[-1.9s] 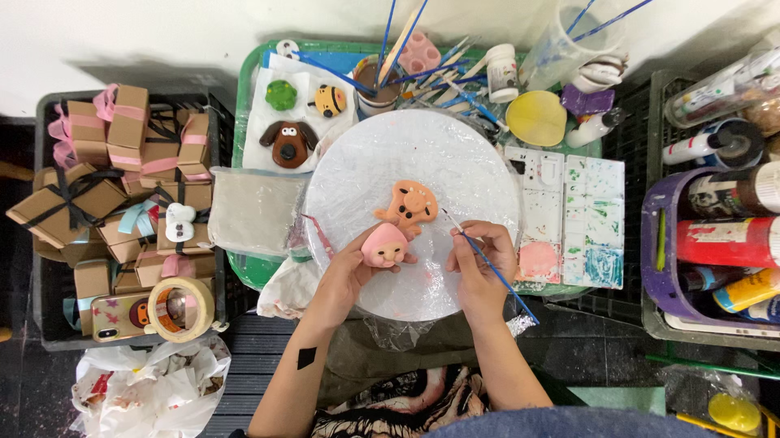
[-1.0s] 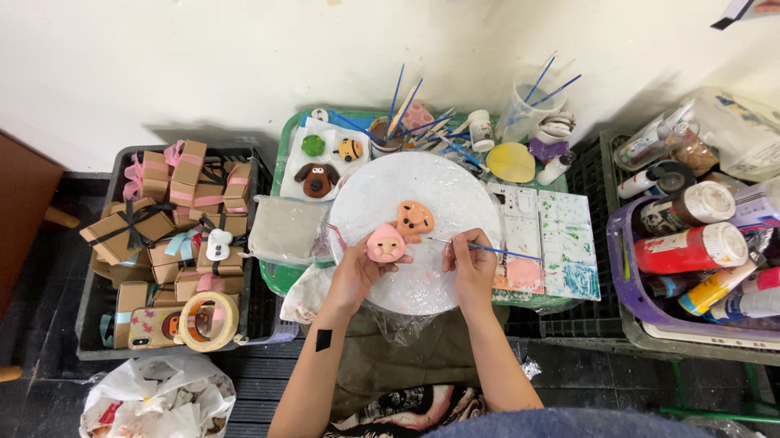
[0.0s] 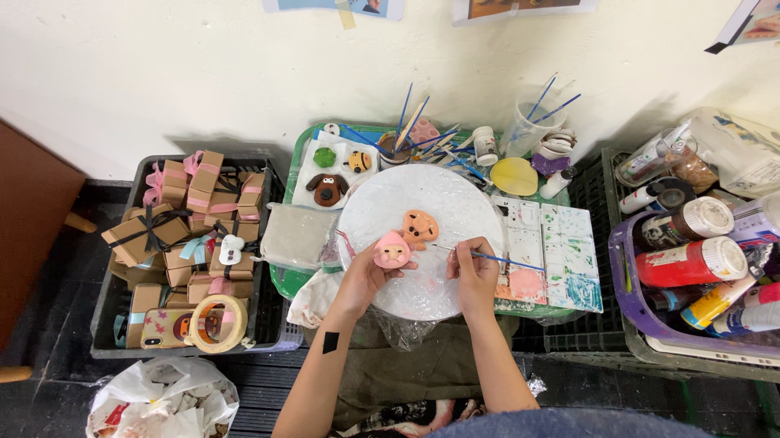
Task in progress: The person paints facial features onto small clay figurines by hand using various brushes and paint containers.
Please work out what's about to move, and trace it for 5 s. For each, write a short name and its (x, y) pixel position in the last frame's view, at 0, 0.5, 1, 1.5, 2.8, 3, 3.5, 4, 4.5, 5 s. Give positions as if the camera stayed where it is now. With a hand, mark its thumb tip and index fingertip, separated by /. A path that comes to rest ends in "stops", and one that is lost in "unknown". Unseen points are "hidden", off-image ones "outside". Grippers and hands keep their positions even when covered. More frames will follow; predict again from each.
thin blue paintbrush: (490, 257) (488, 257) (489, 260) (473, 279) (466, 284) stops
left hand: (374, 247)/(400, 235) (373, 249)/(400, 236) (380, 250)/(411, 247) (386, 256)/(407, 236) stops
right hand: (462, 243)/(460, 253) (461, 244)/(459, 254) (453, 253)/(454, 252) (436, 271)/(447, 266) (429, 274)/(439, 270) (428, 274)/(438, 270) (434, 273)/(444, 269) (429, 276)/(439, 272) (430, 277)/(440, 273) (437, 276)/(445, 273)

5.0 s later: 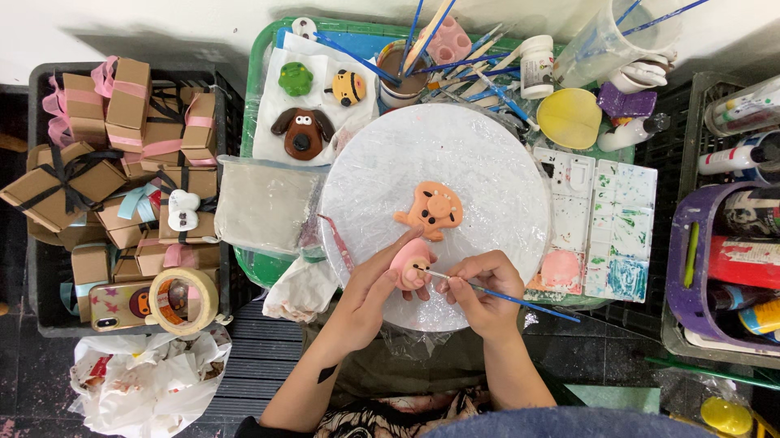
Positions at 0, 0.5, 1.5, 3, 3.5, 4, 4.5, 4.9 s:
pink clay face figurine: (412, 264) (412, 264) (412, 263) (406, 256) (417, 256) (435, 284) (440, 294) (447, 289)
thin blue paintbrush: (501, 296) (500, 295) (500, 294) (525, 272) (530, 271) (538, 269) stops
left hand: (394, 270)/(418, 232) (395, 269)/(419, 232) (393, 270)/(418, 233) (384, 264)/(418, 241) (437, 306)/(424, 231) (431, 322)/(454, 273) (452, 324)/(436, 258) (439, 320)/(441, 258)
right hand: (455, 277)/(466, 274) (453, 276)/(462, 272) (453, 275)/(465, 272) (496, 245)/(506, 243) (503, 237)/(509, 238) (516, 233)/(515, 232) (520, 246)/(522, 246) (520, 248)/(525, 247)

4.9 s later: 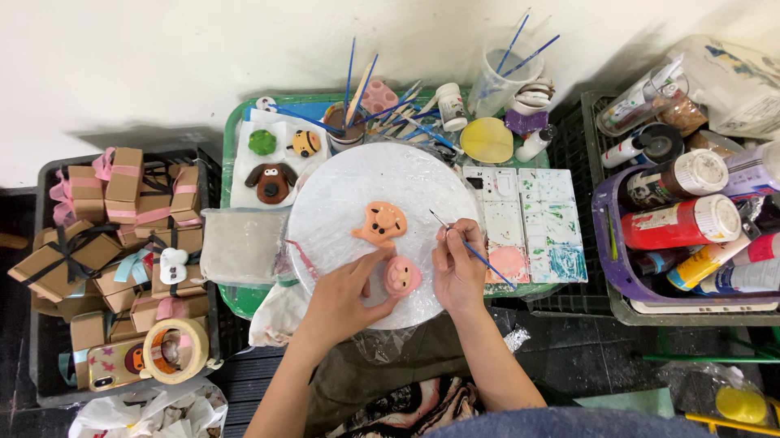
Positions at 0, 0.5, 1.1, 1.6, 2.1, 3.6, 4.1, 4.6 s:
thin blue paintbrush: (473, 249) (494, 245) (642, 319) (604, 314) (577, 316) (539, 303) (536, 296) (433, 230)
left hand: (395, 300)/(388, 247) (368, 291)/(365, 276) (328, 300)/(331, 291) (324, 319)/(321, 316) (312, 330)/(307, 325) (308, 333)/(298, 335) (305, 329)/(301, 327) (355, 262)/(341, 232)
right hand: (453, 233)/(457, 231) (490, 236)/(480, 242) (629, 287)/(623, 293) (579, 285)/(577, 290) (542, 294)/(542, 298) (505, 289)/(504, 285) (501, 281)/(501, 279) (414, 203)/(408, 194)

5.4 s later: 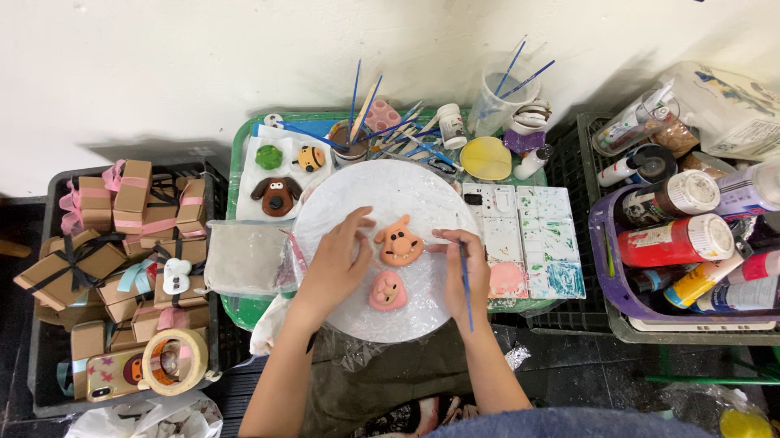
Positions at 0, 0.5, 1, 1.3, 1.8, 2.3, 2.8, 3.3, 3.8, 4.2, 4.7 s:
orange clay pig face figurine: (399, 243) (397, 244) (397, 244) (397, 244) (397, 244) (398, 241) (405, 240) (414, 240) stops
thin blue paintbrush: (466, 280) (455, 289) (498, 268) (497, 263) (488, 237) (483, 270) (496, 257) (505, 253) stops
left hand: (367, 245)/(368, 209) (370, 251)/(368, 212) (357, 279)/(353, 274) (357, 278)/(357, 271) (362, 280)/(356, 272) (377, 261)/(378, 210) (388, 255)/(403, 198) (410, 258)/(424, 202) (411, 257)/(422, 213) stops
right hand: (451, 243)/(446, 233) (445, 251)/(438, 242) (462, 255)/(451, 245) (464, 255)/(450, 250) (451, 240)/(451, 239) (447, 263)/(451, 262) (470, 248)/(472, 249) (474, 246)/(472, 248) (458, 246)/(452, 249) stops

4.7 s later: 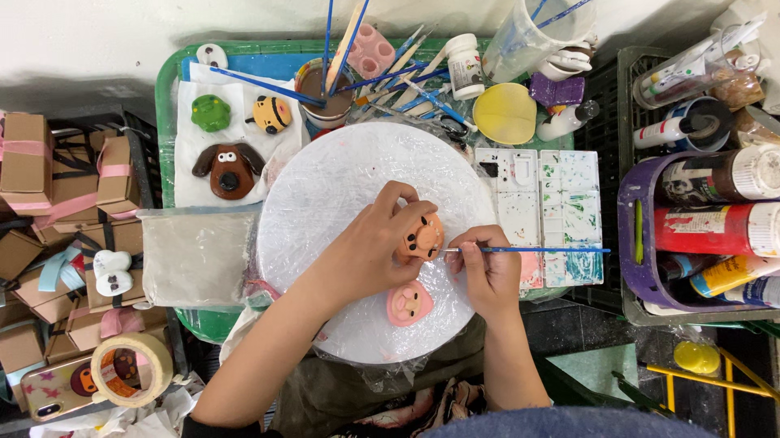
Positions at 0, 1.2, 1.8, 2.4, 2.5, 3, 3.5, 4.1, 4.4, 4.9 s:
thin blue paintbrush: (525, 249) (523, 253) (522, 252) (523, 250) (523, 249) (523, 247) (523, 247) (525, 246) (528, 247) (533, 268)
right hand: (467, 242)/(462, 244) (472, 245)/(465, 245) (472, 243)/(465, 245) (473, 242)/(465, 244) (473, 242)/(464, 244) (473, 239)/(463, 241) (473, 239)/(463, 239) (477, 238)/(467, 240) (481, 237)/(471, 238) (484, 247)/(487, 246)

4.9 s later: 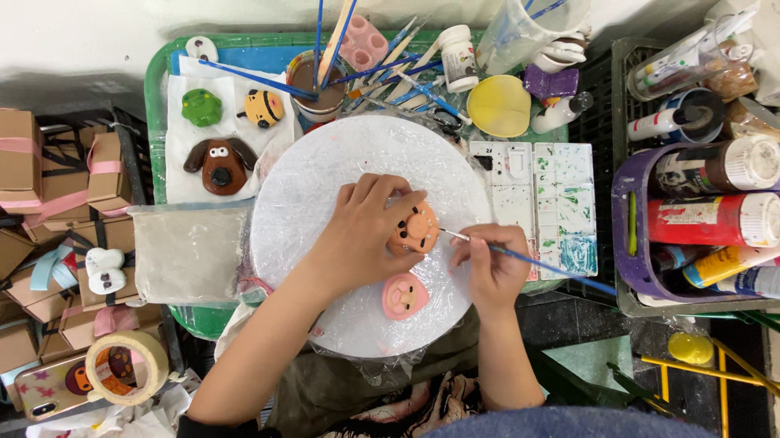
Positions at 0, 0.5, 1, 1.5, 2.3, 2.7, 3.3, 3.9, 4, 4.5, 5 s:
thin blue paintbrush: (528, 259) (509, 297) (500, 293) (496, 289) (498, 290) (499, 290) (497, 289) (502, 282) (503, 280) (572, 228) (319, 45)
left hand: (415, 262)/(421, 197) (422, 250)/(412, 189) (412, 251)/(431, 202) (416, 249)/(430, 202) (416, 250)/(432, 202) (415, 250)/(431, 202) (415, 249)/(431, 201) (412, 249)/(429, 203) (412, 250)/(428, 204) (384, 252)/(381, 190) (239, 316)/(236, 301)
right hand: (479, 239)/(482, 238) (464, 265)/(465, 259) (452, 257)/(460, 252) (450, 252)/(457, 248) (450, 252)/(456, 248) (452, 253)/(458, 248) (450, 252)/(456, 248) (453, 250)/(460, 247) (454, 251)/(462, 247) (515, 201)/(516, 199) (301, 103)/(312, 89)

